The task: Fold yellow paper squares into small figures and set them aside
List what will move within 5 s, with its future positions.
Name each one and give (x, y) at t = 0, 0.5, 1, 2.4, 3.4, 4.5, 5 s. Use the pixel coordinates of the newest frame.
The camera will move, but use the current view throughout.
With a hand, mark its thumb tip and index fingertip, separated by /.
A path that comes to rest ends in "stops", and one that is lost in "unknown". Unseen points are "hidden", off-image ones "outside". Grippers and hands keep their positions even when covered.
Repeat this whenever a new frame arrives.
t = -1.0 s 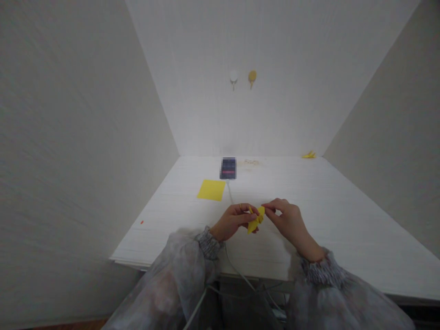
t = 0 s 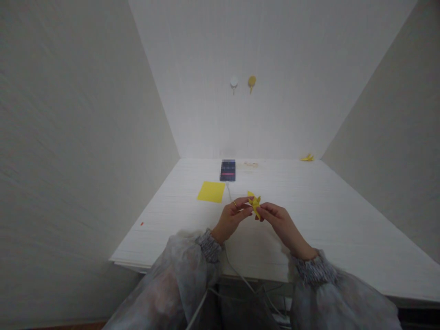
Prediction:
yellow origami crane: (255, 204) (262, 216) (264, 219) (260, 225) (259, 223) stops
left hand: (252, 209)/(252, 198) (247, 205)/(249, 202) (250, 210)/(251, 204) (257, 226)/(260, 220) stops
right hand: (258, 208)/(257, 216) (267, 216)/(271, 224) (269, 218)/(273, 226) (265, 217)/(260, 225) (266, 219)/(256, 212) (264, 216)/(255, 214) (264, 215)/(261, 221)

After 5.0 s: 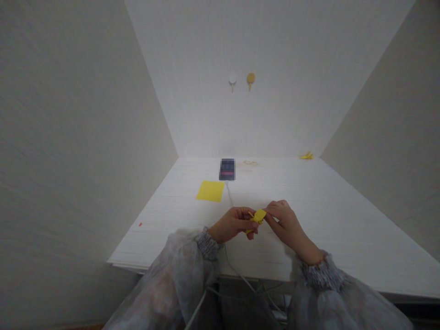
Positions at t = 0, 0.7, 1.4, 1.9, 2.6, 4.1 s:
right hand: (263, 213)/(260, 219) (265, 213)/(258, 212) (266, 212)/(262, 218) (266, 210)/(259, 214) (266, 208)/(260, 208) (265, 209)/(260, 202)

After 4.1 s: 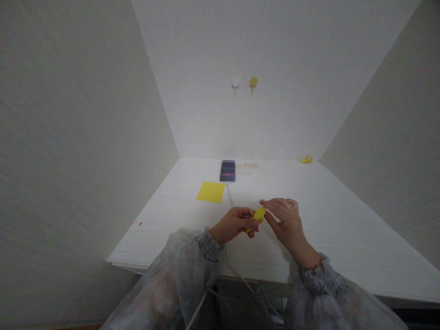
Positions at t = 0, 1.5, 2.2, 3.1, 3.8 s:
yellow origami crane: (258, 215) (256, 206) (260, 209) (256, 202) (261, 202)
left hand: (259, 223)/(259, 220) (256, 212)/(256, 215) (249, 201)/(250, 207) (247, 201)/(250, 204) (252, 206)/(254, 210)

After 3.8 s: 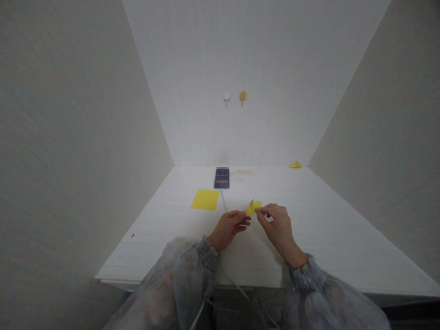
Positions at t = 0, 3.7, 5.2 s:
yellow origami crane: (253, 208) (302, 166) (293, 172)
left hand: (245, 213)/(247, 216) (262, 212)/(259, 223) (191, 204)/(194, 205)
right hand: (259, 210)/(259, 214) (309, 166)/(309, 165) (211, 215)/(213, 217)

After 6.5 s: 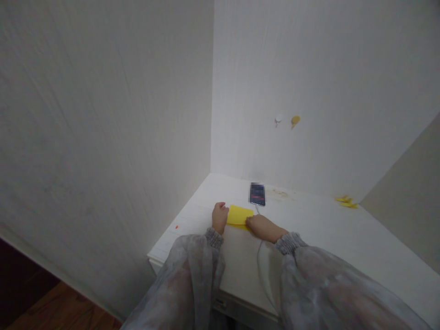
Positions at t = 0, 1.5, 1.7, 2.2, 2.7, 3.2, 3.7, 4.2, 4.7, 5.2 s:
yellow paper square: (240, 214) (241, 212) (240, 212) (246, 211) (273, 208) (283, 223) (286, 225) (293, 229) (296, 230) (297, 237)
left hand: (228, 209)/(225, 204) (232, 204)/(230, 199) (233, 205)/(228, 199) (234, 203)/(230, 201) (244, 202)/(243, 199) (279, 211)/(285, 214) (283, 215)/(288, 216) (290, 224)/(295, 224) (294, 226)/(289, 224) (295, 230)/(290, 227)

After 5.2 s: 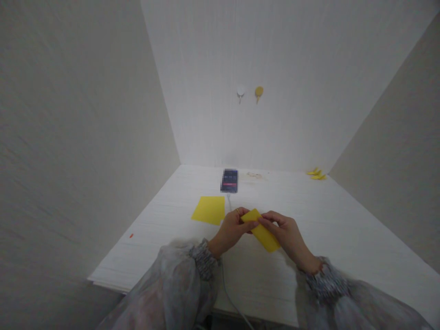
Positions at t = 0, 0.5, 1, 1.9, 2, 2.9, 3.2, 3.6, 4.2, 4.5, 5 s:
yellow paper square: (261, 230) (264, 231) (264, 231) (260, 238) (258, 236) (249, 229) (256, 239) (254, 238) stops
left hand: (258, 222)/(254, 218) (255, 217)/(254, 216) (256, 218)/(253, 216) (255, 222)/(253, 220) (253, 221)/(251, 219) (244, 215)/(242, 214) (251, 221)/(248, 219) (250, 214)/(249, 217) stops
right hand: (261, 218)/(259, 221) (263, 218)/(261, 220) (262, 219)/(260, 219) (251, 197)/(247, 197) (244, 192)/(243, 186) (250, 190)/(242, 195) (252, 218)/(253, 226) (257, 217)/(258, 226) (259, 217)/(256, 222) stops

